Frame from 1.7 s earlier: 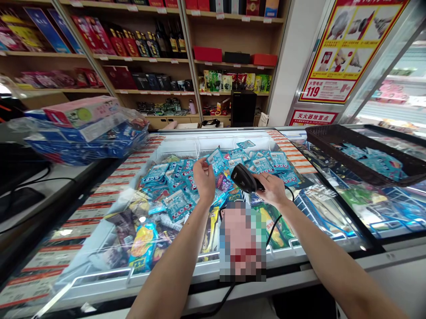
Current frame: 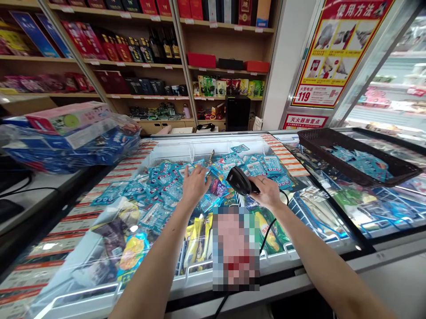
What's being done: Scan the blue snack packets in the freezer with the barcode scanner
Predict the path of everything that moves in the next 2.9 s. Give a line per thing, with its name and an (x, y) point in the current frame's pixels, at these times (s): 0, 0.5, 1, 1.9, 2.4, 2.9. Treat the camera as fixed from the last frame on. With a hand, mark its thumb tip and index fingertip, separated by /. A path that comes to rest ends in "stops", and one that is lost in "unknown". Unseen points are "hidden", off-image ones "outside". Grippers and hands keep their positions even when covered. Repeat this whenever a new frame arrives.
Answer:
black barcode scanner: (240, 181) (241, 180) (238, 185) (231, 187) (231, 188) (235, 184)
blue snack packet: hidden (221, 168) (209, 171) (211, 172) (211, 172) (196, 168)
left hand: (211, 178)/(212, 171) (225, 175)/(217, 167) (210, 178)/(204, 171) (210, 178)/(206, 171) (211, 178)/(207, 170) (196, 175)/(189, 165)
right hand: (250, 188)/(248, 179) (250, 188)/(248, 179) (248, 192)/(245, 182) (241, 196)/(239, 185) (240, 198)/(239, 186) (245, 192)/(244, 182)

